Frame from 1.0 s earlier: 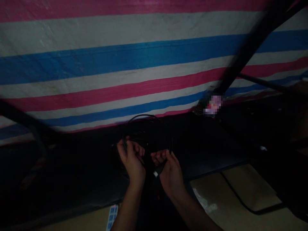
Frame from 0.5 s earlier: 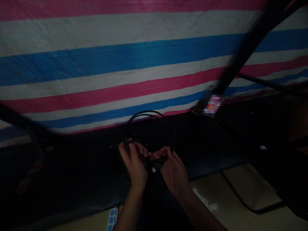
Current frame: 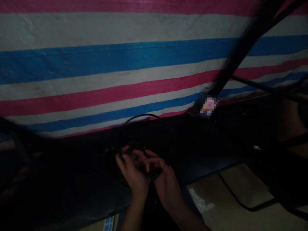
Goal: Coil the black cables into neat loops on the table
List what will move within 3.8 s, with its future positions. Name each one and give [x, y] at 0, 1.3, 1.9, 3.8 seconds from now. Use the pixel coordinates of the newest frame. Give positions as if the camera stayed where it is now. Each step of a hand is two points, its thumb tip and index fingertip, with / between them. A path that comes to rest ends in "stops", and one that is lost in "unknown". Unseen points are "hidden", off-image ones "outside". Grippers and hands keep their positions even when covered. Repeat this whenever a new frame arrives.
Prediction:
black cable with silver plug: [146, 142] [175, 170] [152, 164] [150, 176]
left hand: [125, 150]/[128, 148] [150, 171]/[150, 163] [141, 147]/[141, 154] unknown
right hand: [162, 158]/[149, 164] [153, 170]/[146, 154] [139, 191]/[149, 156] [205, 185]/[195, 180]

